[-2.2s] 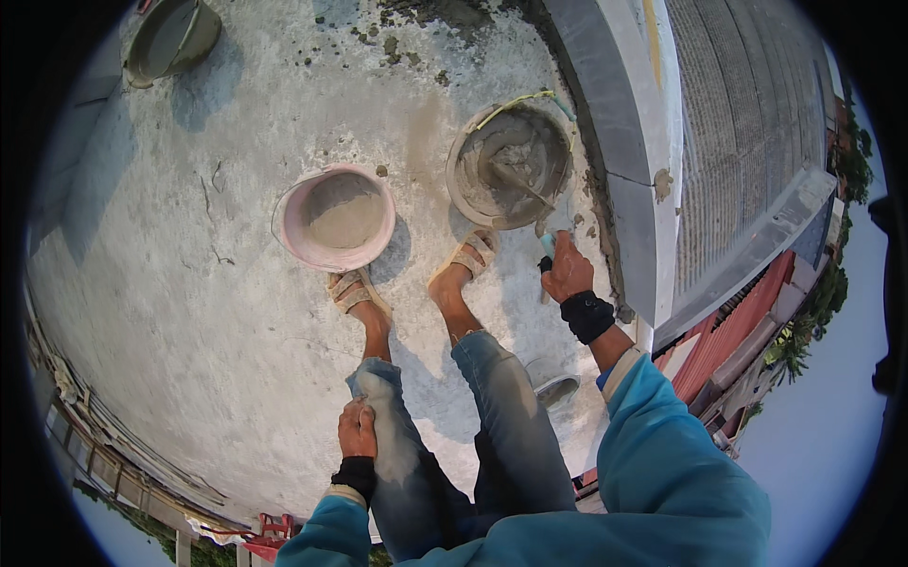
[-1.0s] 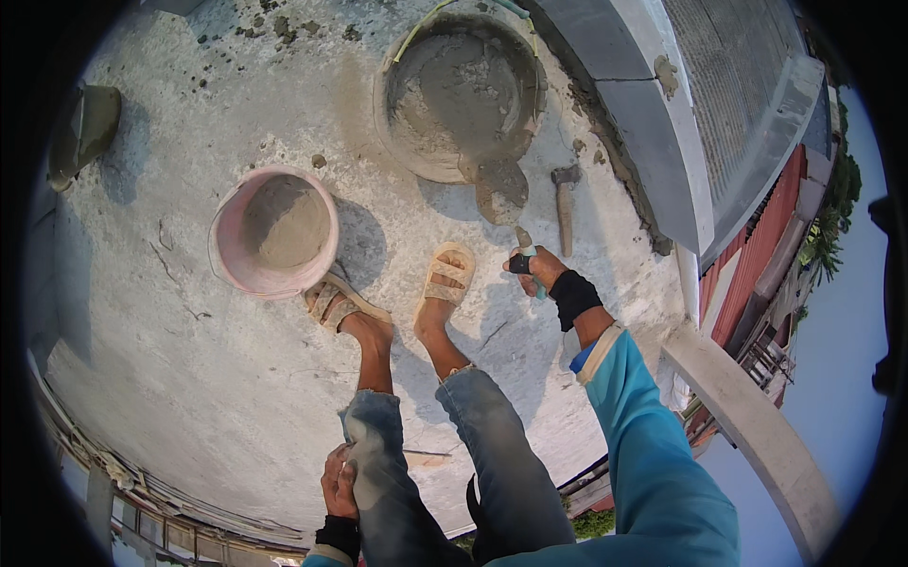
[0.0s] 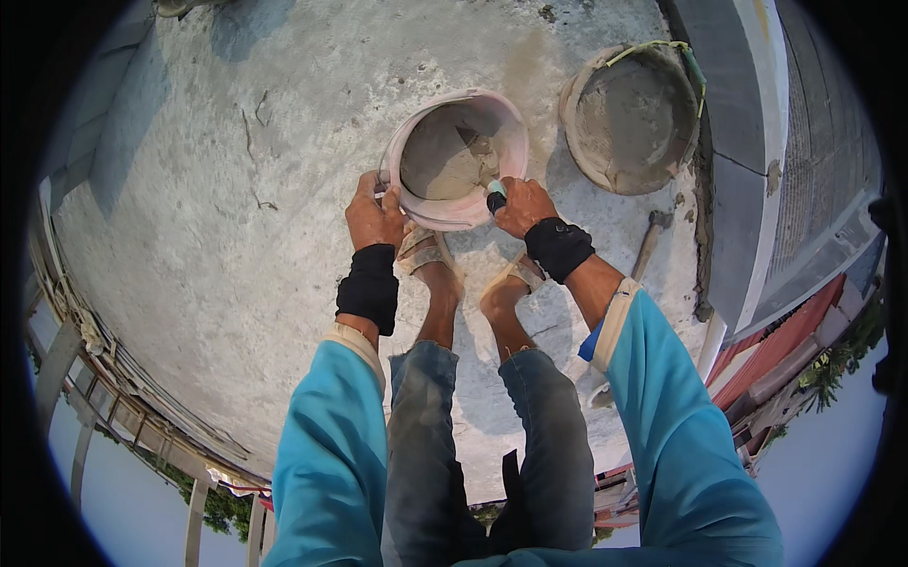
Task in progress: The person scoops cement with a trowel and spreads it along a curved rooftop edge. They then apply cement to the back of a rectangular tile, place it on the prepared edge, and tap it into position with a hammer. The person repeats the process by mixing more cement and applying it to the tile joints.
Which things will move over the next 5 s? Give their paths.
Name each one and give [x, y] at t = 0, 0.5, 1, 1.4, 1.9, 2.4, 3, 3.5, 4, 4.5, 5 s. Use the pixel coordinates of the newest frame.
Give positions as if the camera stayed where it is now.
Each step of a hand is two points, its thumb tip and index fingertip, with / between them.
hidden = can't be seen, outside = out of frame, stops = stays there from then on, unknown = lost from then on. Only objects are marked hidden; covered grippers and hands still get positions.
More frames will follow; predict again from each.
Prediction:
trowel with light blue handle: [482, 156] [474, 188] [556, 196] [668, 139] [637, 123] [647, 109] [684, 97] [673, 146] [632, 165] [687, 151] [649, 152]
pink plastic bucket: [457, 159] [437, 161] [419, 150] stops
left hand: [394, 189]/[391, 179] [361, 190]/[361, 177] [324, 317]/[323, 292] [415, 407]/[406, 383] [524, 421]/[506, 394] [506, 384]/[489, 364] [491, 383]/[477, 361] stops
right hand: [503, 205]/[509, 194] [515, 238]/[520, 226] [608, 271]/[592, 262] [679, 202]/[689, 171] [650, 162]/[653, 158] [664, 131]/[665, 124] [699, 141]/[701, 134] [708, 190]/[712, 198] [645, 175]/[643, 183] [715, 176]/[702, 187] [667, 183]/[660, 190]

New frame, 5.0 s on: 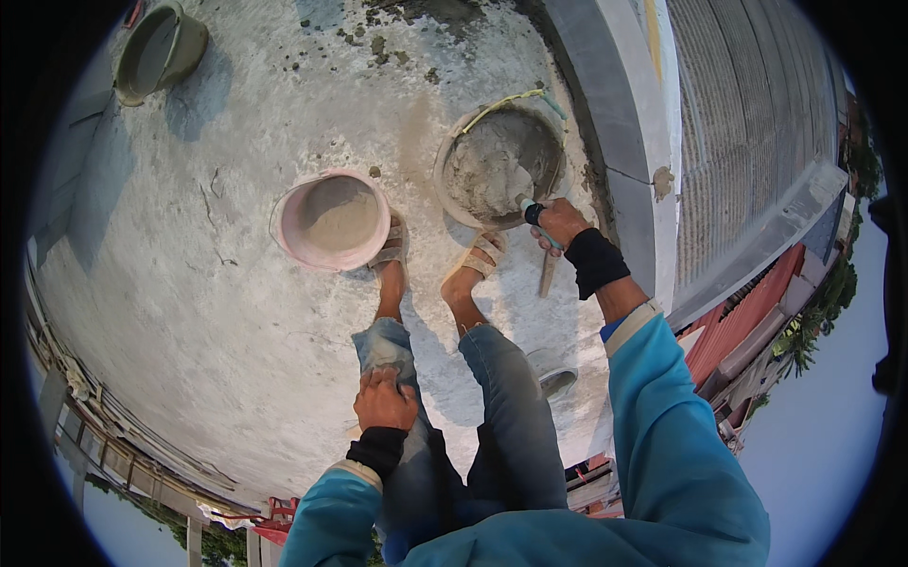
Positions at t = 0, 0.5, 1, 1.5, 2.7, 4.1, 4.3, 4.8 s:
trowel with light blue handle: [516, 191] [507, 180] [505, 164] [501, 129] [504, 212] [514, 147] [492, 170] [481, 138]
right hand: [532, 215]/[530, 221] [517, 210]/[526, 200] [503, 190]/[506, 187] [495, 162]/[502, 167] [513, 217]/[513, 229] [520, 166]/[528, 161] [492, 195]/[501, 194] [485, 170]/[494, 171]

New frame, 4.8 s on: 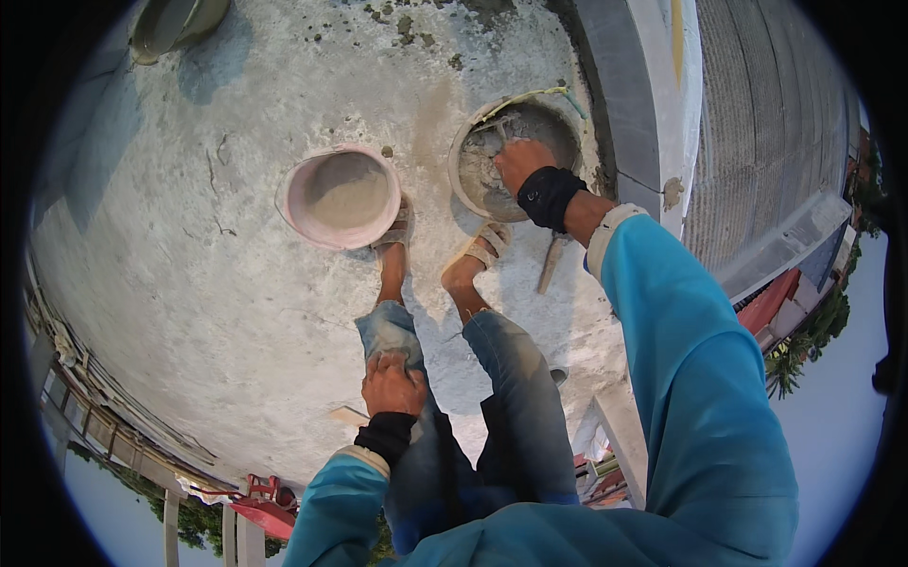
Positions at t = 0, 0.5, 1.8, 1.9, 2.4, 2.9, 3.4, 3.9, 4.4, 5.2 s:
trowel with light blue handle: [501, 129] [566, 146] [510, 162] [531, 166] [515, 166] [510, 184] [544, 174] [497, 193] [552, 174] [573, 164]
left hand: [410, 372]/[400, 356] [412, 374]/[402, 358] [394, 366]/[386, 347] [390, 367]/[382, 347] [391, 366]/[383, 348] [391, 363]/[384, 346] [393, 370]/[385, 352] [388, 367]/[379, 350] [399, 366]/[390, 348] [401, 369]/[392, 354]
right hand: [502, 161]/[510, 163] [592, 187]/[595, 180] [489, 198]/[494, 200] [488, 206]/[493, 207] [490, 209]/[496, 214] [505, 218]/[516, 222] [525, 198]/[534, 204] [504, 197]/[486, 205] [574, 200]/[559, 207] [575, 213]/[588, 201]

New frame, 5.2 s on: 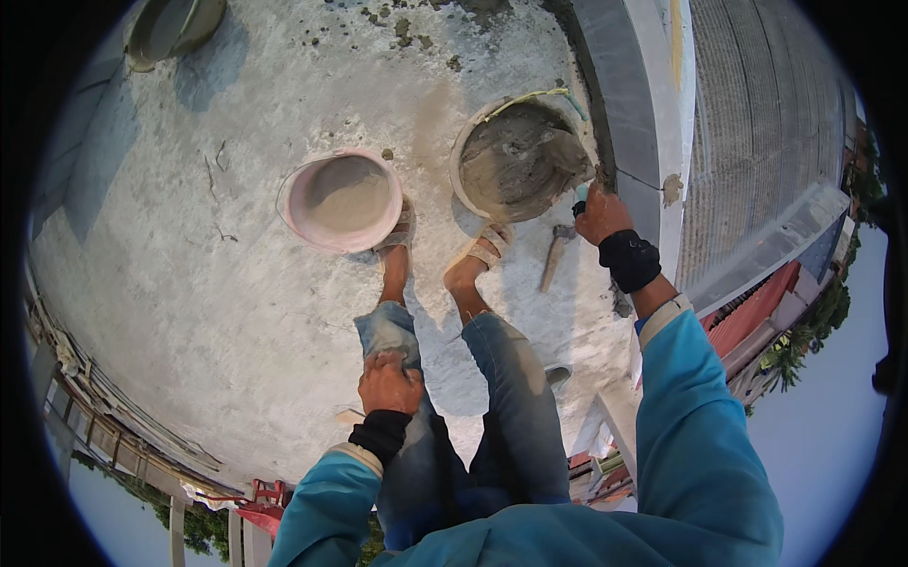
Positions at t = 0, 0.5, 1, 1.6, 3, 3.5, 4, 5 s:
trowel with light blue handle: [573, 163] [506, 192] [523, 155] [540, 206] [502, 169] [561, 172] [550, 172] [492, 214]
left hand: [407, 372]/[398, 356] [402, 368]/[393, 353] [402, 369]/[394, 352] [409, 369]/[398, 353] [399, 370]/[391, 353] [401, 369]/[392, 352] [402, 369]/[394, 353] [371, 385]/[371, 365]
right hand: [576, 212]/[589, 200] [513, 207]/[512, 215] [545, 176]/[530, 181] [550, 208]/[554, 225] [514, 168]/[511, 181] [567, 209]/[575, 208] [572, 202]/[580, 203] [485, 264]/[500, 249]

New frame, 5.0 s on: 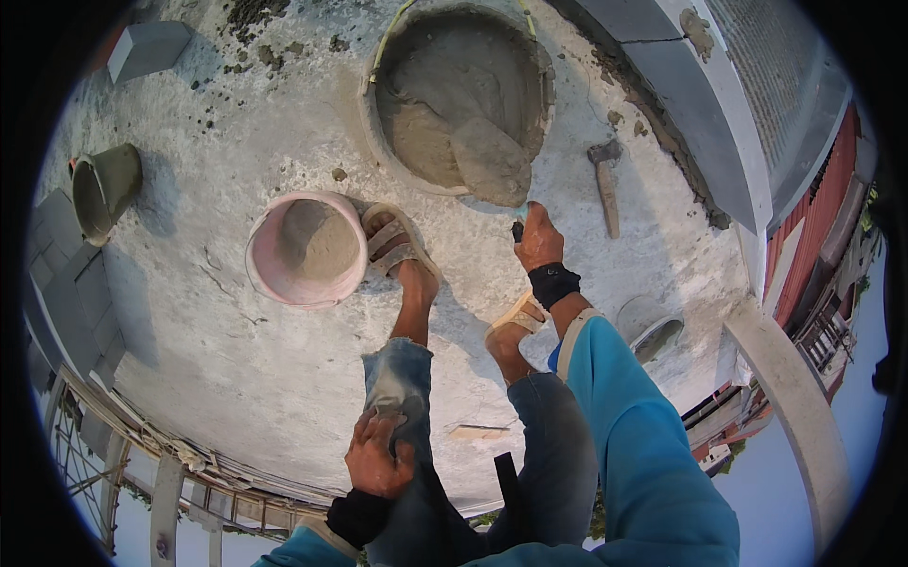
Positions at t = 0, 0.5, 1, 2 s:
trowel with light blue handle: [501, 173] [546, 242] [491, 206] [530, 231]
left hand: [402, 444]/[399, 420] [421, 437]/[414, 416] [415, 441]/[409, 419] [413, 440]/[407, 417]
right hand: [522, 236]/[529, 210] [561, 297]/[570, 272] [505, 262]/[526, 271] [548, 276]/[554, 261]

